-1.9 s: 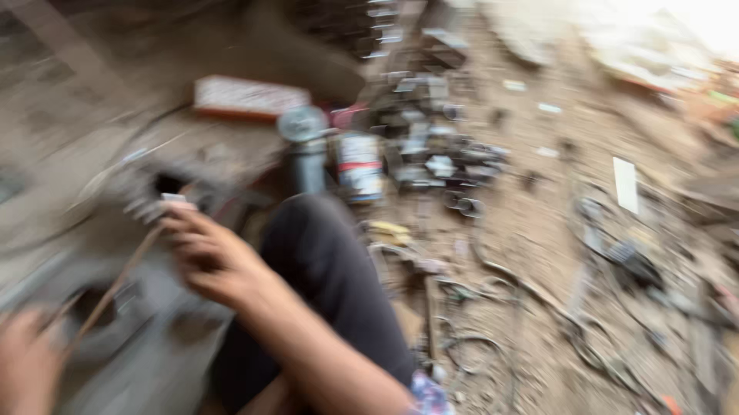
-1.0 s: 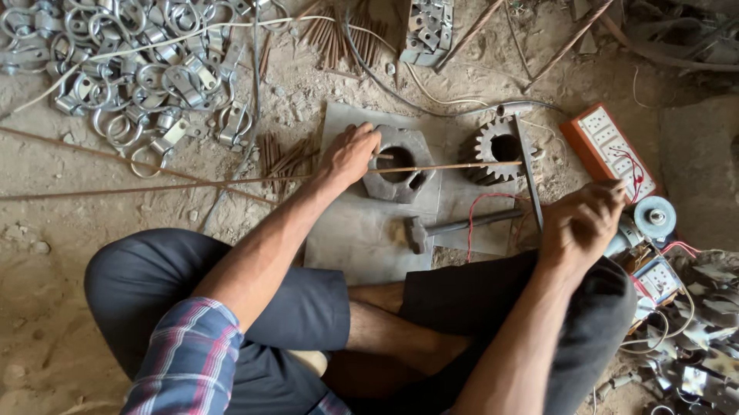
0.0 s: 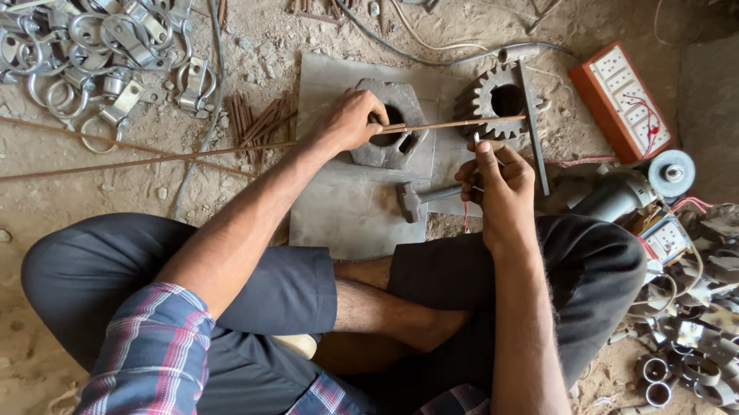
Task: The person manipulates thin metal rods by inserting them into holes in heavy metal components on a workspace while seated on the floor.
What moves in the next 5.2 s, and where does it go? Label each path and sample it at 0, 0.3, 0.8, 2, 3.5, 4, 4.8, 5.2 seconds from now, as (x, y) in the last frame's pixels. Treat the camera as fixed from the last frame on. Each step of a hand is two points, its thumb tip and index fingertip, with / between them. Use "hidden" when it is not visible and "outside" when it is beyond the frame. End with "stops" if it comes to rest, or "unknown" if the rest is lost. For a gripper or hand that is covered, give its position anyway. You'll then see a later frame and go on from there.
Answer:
small white chalk piece: (477, 138) (474, 137) (472, 139) (460, 154) (460, 154) (459, 153) (456, 154) (451, 163)
right hand: (485, 144)/(469, 150) (481, 143)/(467, 149) (477, 144)/(466, 150) (465, 160)/(458, 163) (464, 158)/(458, 163) (463, 160)/(460, 163) (457, 160)/(458, 160) (450, 168)/(452, 160)

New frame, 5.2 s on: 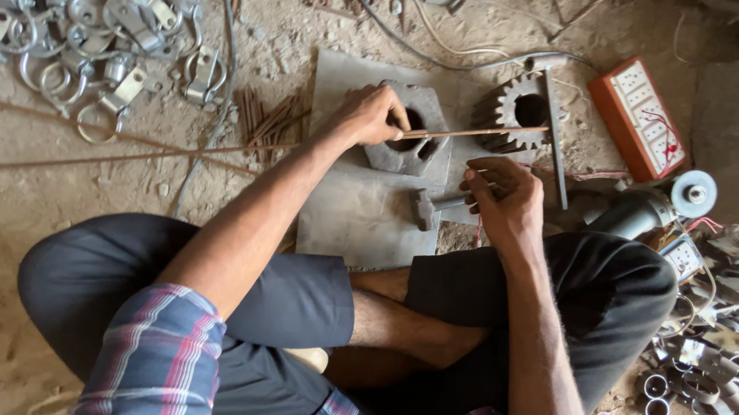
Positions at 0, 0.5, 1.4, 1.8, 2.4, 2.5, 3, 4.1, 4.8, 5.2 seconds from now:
small white chalk piece: (469, 168) (383, 143) hidden hidden hidden hidden hidden hidden hidden hidden
right hand: (467, 173)/(469, 165) (388, 150)/(391, 140) (368, 147)/(369, 135) (367, 148)/(369, 134) (365, 147)/(366, 134) stops

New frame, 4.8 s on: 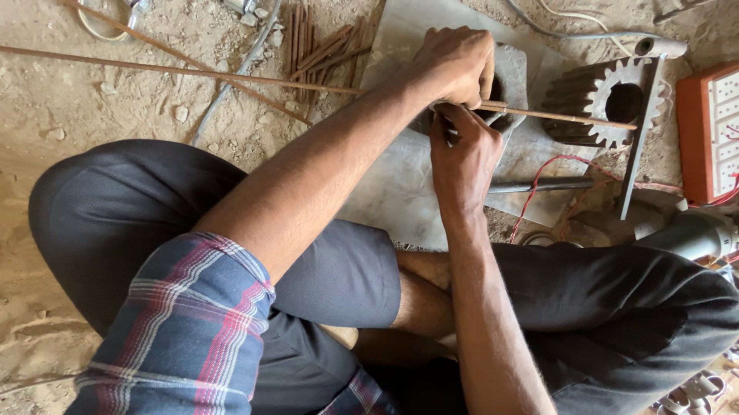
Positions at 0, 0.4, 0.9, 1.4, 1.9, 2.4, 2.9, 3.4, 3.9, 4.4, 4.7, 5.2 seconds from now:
long thin rusty rod: (329, 88) (331, 87) (331, 87) (333, 91) (296, 80) (311, 70) (317, 71) (317, 70) (318, 67) (317, 70) stops
left hand: (467, 104)/(480, 95) (465, 103)/(480, 95) (467, 103)/(481, 94) (466, 103)/(481, 95) (435, 10)/(438, 8) (408, 57)/(392, 46) (412, 42)/(400, 42) (415, 40)/(403, 47) (413, 32)/(404, 43) (414, 44)/(400, 50) (413, 51)/(397, 59) (414, 50)/(398, 59)
right hand: (438, 117)/(443, 102) (439, 117)/(443, 101) (437, 116)/(441, 103) (438, 118)/(441, 105) (456, 87)/(454, 73) (442, 75)/(441, 69) stops

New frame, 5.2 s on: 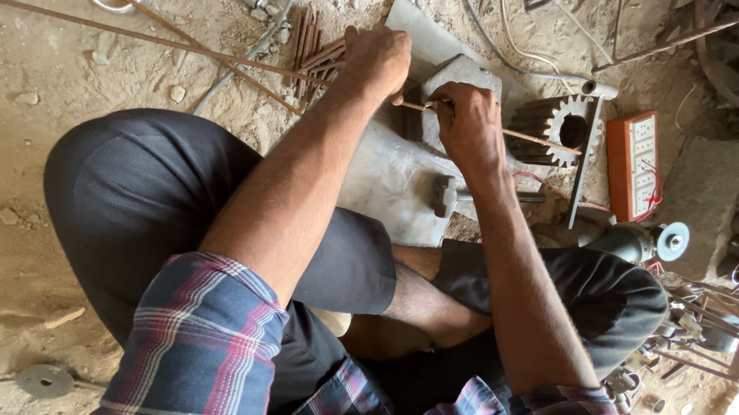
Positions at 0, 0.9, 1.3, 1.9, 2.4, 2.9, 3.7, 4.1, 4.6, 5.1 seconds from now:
short rusty rod piece: hidden (414, 77) (416, 75) (416, 76) (415, 76) (415, 77) (417, 78) (415, 80) (409, 83) (404, 90)
small white chalk piece: (430, 105) (430, 109) (427, 110) (426, 112) (425, 112) (425, 112) (437, 110) (431, 113) (467, 101) (463, 205)
left hand: (400, 72)/(386, 77) (405, 65)/(391, 75) (402, 91)/(390, 68) (406, 81)/(390, 71) (403, 94)/(389, 66) (402, 89)/(386, 71) (403, 57)/(395, 68) (405, 55)/(395, 74) (397, 100)/(385, 82) (387, 110)/(389, 94)
right hand: (437, 101)/(435, 95) (437, 113)/(437, 105) (427, 119)/(433, 116) (428, 124)/(431, 119) (427, 122)/(431, 119) (426, 123)/(430, 117) (440, 110)/(440, 102) (438, 109)/(435, 100) (473, 111)/(476, 106) (470, 207)/(470, 203)

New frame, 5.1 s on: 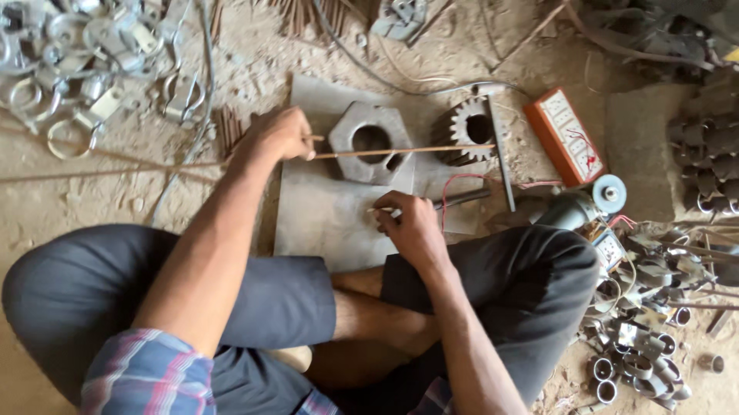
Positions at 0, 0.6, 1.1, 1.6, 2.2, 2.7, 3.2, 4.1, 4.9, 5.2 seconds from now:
long thin rusty rod: (219, 165) (241, 171) (230, 146) (222, 157) (219, 164) (242, 236) (273, 227) (231, 162) (276, 158) (276, 163)
short rusty rod piece: (314, 138) (279, 158) (310, 131) (311, 139) (304, 133) (280, 148) (300, 210) (303, 136) (358, 146) (354, 145)
small white chalk piece: (372, 211) (410, 197) (437, 196) (425, 195) (411, 195) (414, 198) (417, 195) (415, 192) (406, 197) (406, 197)
left hand: (306, 159)/(304, 146) (278, 178)/(278, 163) (312, 140)/(309, 132) (308, 147)/(304, 138) (305, 157)/(302, 149) (276, 177)/(279, 163) (282, 229)/(289, 219) (306, 161)/(307, 149) (359, 156)/(355, 151) (355, 161)/(353, 152)
right hand: (377, 211)/(378, 207) (405, 199)/(404, 192) (427, 194)/(428, 184) (421, 196)/(421, 188) (412, 198)/(412, 189) (409, 198)/(410, 190) (410, 195)/(412, 189) (411, 195)/(411, 189) (405, 200)/(405, 193) (404, 201)/(405, 194)

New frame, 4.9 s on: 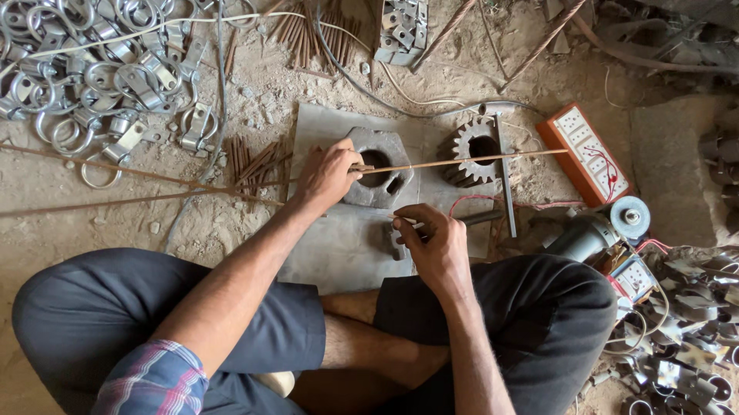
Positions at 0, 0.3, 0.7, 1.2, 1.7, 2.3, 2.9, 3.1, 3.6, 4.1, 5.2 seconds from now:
long thin rusty rod: (275, 183) (276, 187) (276, 192) (281, 189) (269, 170) (264, 178) (274, 190) (275, 183) (267, 184) (271, 180) (364, 180)
short rusty rod piece: (361, 167) (358, 165) (355, 168) (357, 168) (352, 146) (354, 157) (354, 170) (352, 168) (355, 166) (356, 166) (345, 174)
small white chalk piece: (398, 219) (398, 219) (398, 218) (456, 173) hidden hidden hidden hidden hidden hidden hidden
flat metal bar tool with tubular head: (506, 173) (506, 173) (506, 173) (506, 173) (500, 158) (579, 177) (509, 138) (477, 150) (445, 217) (436, 203) (479, 181)
left hand: (362, 176)/(358, 172) (360, 181)/(357, 173) (358, 186)/(356, 176) (359, 184)/(357, 175) (357, 163)/(354, 153) (353, 171)/(350, 163) (355, 185)/(352, 174) (355, 174)/(351, 167) (355, 174)/(350, 168) (357, 174)/(351, 162) (346, 183)/(342, 174)
right hand: (397, 222)/(398, 214) (396, 223)/(398, 215) (394, 220)/(397, 212) (467, 182)/(464, 179) (526, 179)/(519, 188) (566, 190)/(564, 198) (522, 166)/(513, 169) (513, 181)/(510, 180) (473, 215)/(481, 216) (451, 216)/(460, 209) (490, 187)/(469, 199)

